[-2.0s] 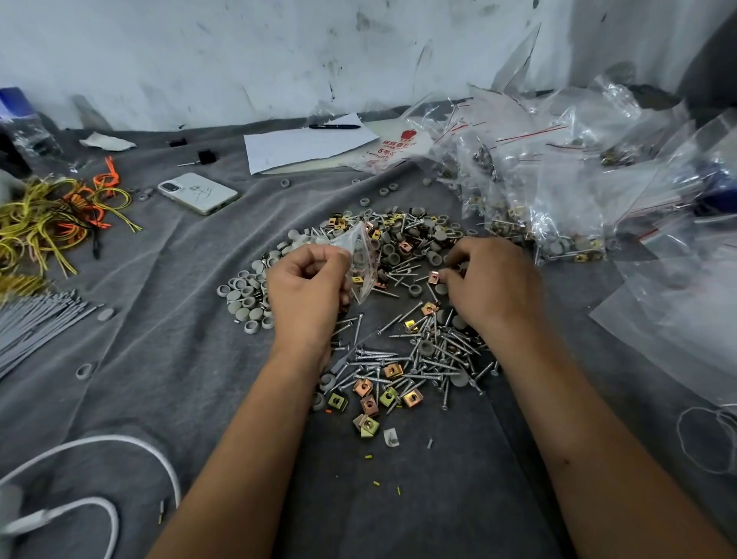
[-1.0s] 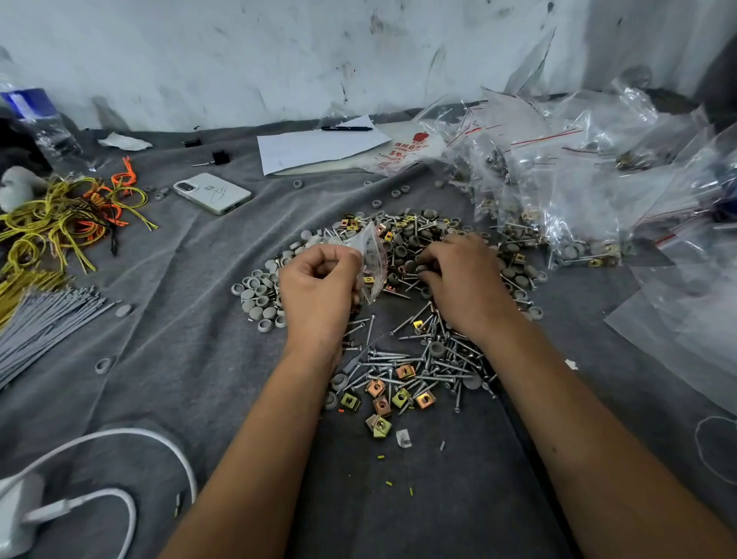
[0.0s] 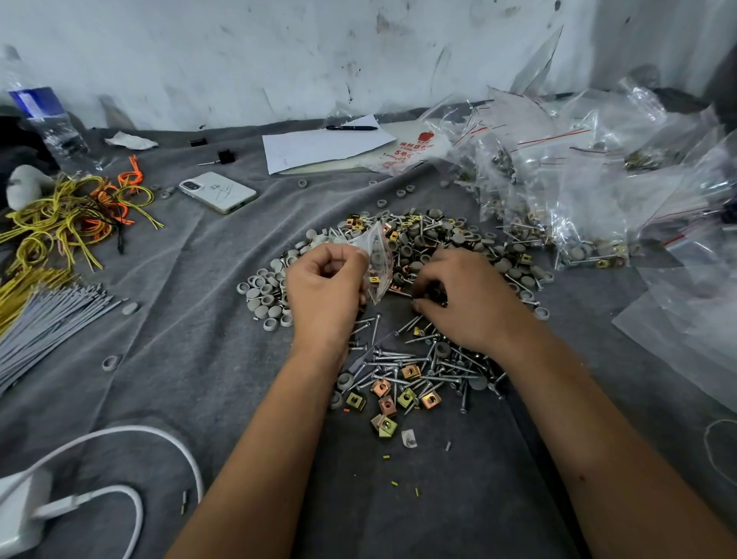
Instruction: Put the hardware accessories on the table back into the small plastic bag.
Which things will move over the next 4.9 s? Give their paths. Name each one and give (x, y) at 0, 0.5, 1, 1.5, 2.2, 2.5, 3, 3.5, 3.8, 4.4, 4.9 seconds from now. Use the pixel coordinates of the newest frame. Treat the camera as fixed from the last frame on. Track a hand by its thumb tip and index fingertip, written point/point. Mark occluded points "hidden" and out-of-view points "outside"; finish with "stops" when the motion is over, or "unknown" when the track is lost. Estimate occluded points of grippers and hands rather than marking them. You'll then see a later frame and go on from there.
small clear zip bag: (372, 258) (373, 249) (378, 261) (373, 260) (375, 260) (370, 256) (378, 259) (370, 249) (362, 254) stops
left hand: (359, 257)/(366, 260) (374, 262)/(379, 266) (366, 258)/(372, 264) (364, 259)/(371, 266) (364, 259)/(369, 265) (358, 256)/(365, 261) (372, 261)/(377, 267) (364, 259)/(372, 265) (347, 251)/(354, 259) (342, 251)/(347, 257) (340, 251)/(347, 259)
right hand: (409, 300)/(412, 290) (391, 282)/(397, 269) (411, 254)/(403, 241) (453, 264)/(460, 258) (449, 278)/(448, 263) (451, 275)/(462, 269) (403, 265)/(408, 256) (386, 284)/(391, 265) (409, 259)/(410, 251) (387, 280)/(409, 276) (398, 279)/(386, 250)

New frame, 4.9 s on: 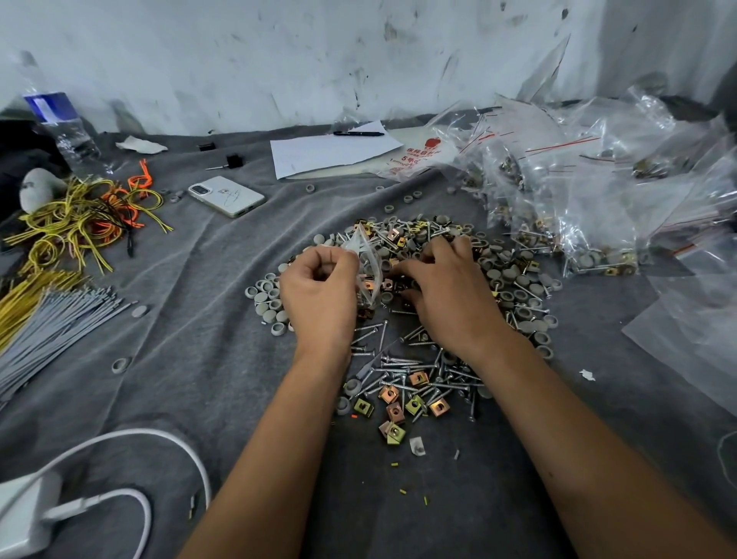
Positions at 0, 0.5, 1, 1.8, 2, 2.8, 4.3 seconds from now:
small clear zip bag: (365, 260) (367, 260) (366, 259) (368, 261) (376, 260) (375, 251) (399, 290)
left hand: (349, 257)/(355, 264) (350, 257)/(357, 264) (350, 257)/(356, 262) (355, 261)/(359, 263) (366, 263)/(369, 269) (356, 246)/(361, 255) (387, 260)/(391, 258)
right hand: (405, 285)/(394, 256) (398, 300)/(407, 279) (416, 294)/(409, 288) (390, 301)/(398, 295) (403, 269)/(411, 265) (394, 275)/(393, 265) (426, 256)/(422, 270)

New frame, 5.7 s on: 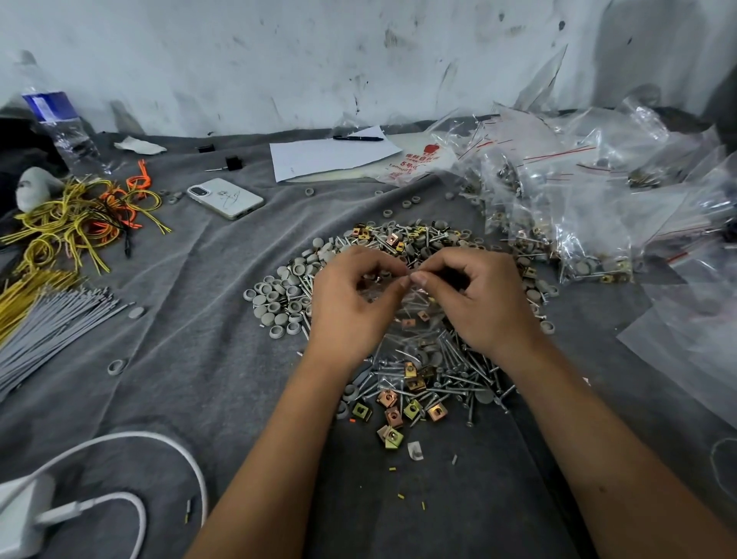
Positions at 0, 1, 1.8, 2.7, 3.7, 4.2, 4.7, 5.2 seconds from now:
left hand: (410, 279)/(405, 273) (405, 280)/(403, 280) (388, 273)/(389, 275) (374, 260)/(385, 259) (407, 275)/(406, 273) (397, 271)/(394, 271) (396, 271)/(397, 264) (404, 272)/(407, 275)
right hand: (416, 276)/(414, 274) (421, 269)/(419, 269) (442, 251)/(440, 252) (450, 244)/(445, 247) (416, 273)/(416, 267) (423, 264)/(424, 259) (421, 280)/(422, 270) (412, 279)/(417, 275)

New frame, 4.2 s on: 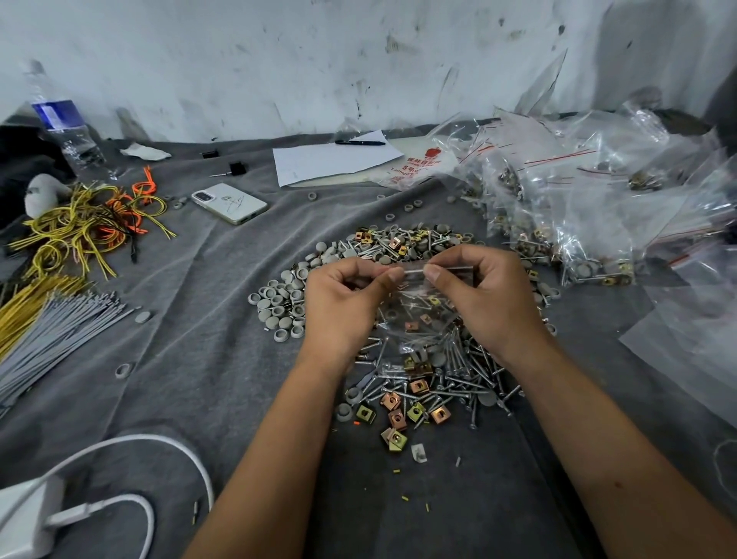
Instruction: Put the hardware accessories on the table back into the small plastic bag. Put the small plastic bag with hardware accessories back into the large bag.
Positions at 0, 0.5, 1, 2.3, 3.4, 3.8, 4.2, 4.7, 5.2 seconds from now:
small clear zip bag: (416, 317) (415, 318) (416, 320) (430, 283) (599, 236) stops
small clear zip bag: hidden hidden hidden hidden outside outside outside (564, 245) (380, 264)
left hand: (399, 275)/(397, 274) (399, 274)/(399, 268) (406, 276)/(410, 278) (397, 280)/(407, 293) (656, 281)/(659, 265) (731, 331)/(717, 305) (715, 280)/(719, 286) (499, 209)/(505, 213) (349, 239)/(320, 239)
right hand: (426, 268)/(426, 263) (423, 283)/(424, 274) (415, 282)/(419, 279) (498, 220)/(475, 230) outside outside outside (619, 232)/(607, 261) (408, 261)/(431, 291)

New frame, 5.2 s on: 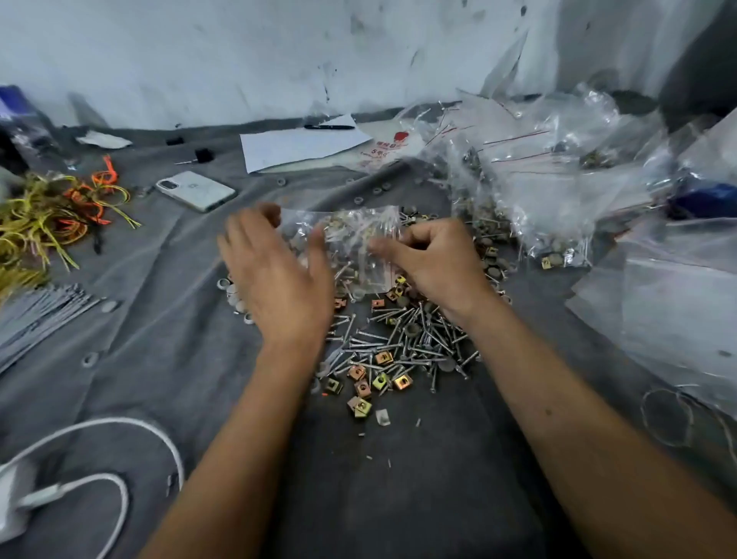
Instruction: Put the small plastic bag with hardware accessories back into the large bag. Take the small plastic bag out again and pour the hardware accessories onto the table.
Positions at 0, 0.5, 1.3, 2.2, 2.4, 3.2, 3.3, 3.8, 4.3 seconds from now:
small clear zip bag: (343, 244) (391, 253) (376, 247) (371, 231) (327, 228) (275, 266) (269, 269) (360, 285) (345, 271)
left hand: (310, 220)/(282, 221) (413, 259)/(390, 261) (361, 251)/(358, 269) (353, 259)/(345, 257) (314, 254)/(317, 249) (345, 261)/(348, 266) (340, 258)/(341, 263) (350, 262)/(359, 276) (326, 264)/(336, 268)
right hand: (368, 240)/(393, 269) (398, 222)/(395, 271) (386, 249)/(395, 267) (410, 244)/(413, 244) (390, 250)/(403, 251) (399, 265)/(405, 254) (393, 264)/(397, 255) (370, 273)/(372, 260) (359, 317)/(374, 310)

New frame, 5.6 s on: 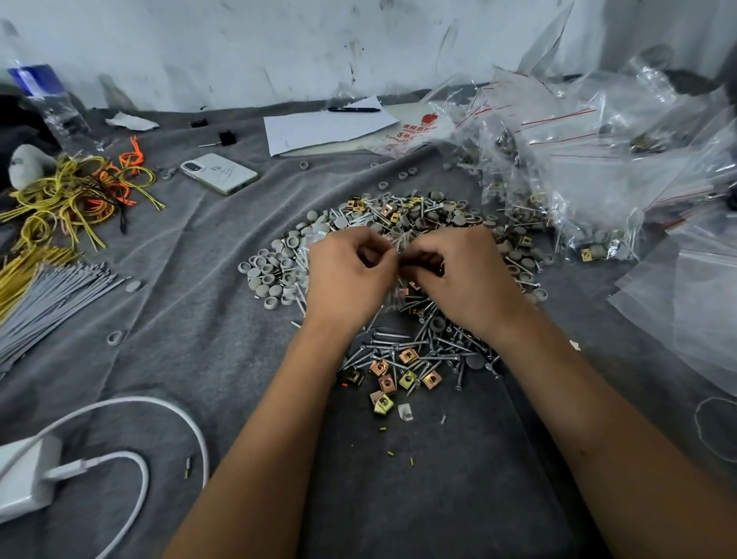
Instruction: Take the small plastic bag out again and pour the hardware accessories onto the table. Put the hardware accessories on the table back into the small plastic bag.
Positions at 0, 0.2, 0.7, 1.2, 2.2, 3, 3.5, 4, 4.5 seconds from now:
small clear zip bag: (395, 271) (392, 269) (384, 264) (376, 266) (392, 272) (364, 243) (381, 251) (393, 258) (316, 259)
left hand: (390, 253)/(394, 258) (380, 244)/(386, 249) (370, 247)/(376, 253) (363, 247)/(366, 254) (388, 248)/(390, 251) (349, 223)/(352, 224) (369, 237)/(371, 239) (383, 246)/(389, 249) (396, 247)/(394, 252)
right hand: (402, 271)/(394, 260) (403, 258)/(393, 244) (407, 270)/(390, 266) (375, 344)/(390, 331) (406, 252)/(401, 240) (387, 298)/(396, 288) (403, 262)/(407, 263) (413, 249)/(412, 238) (413, 259)/(406, 243)

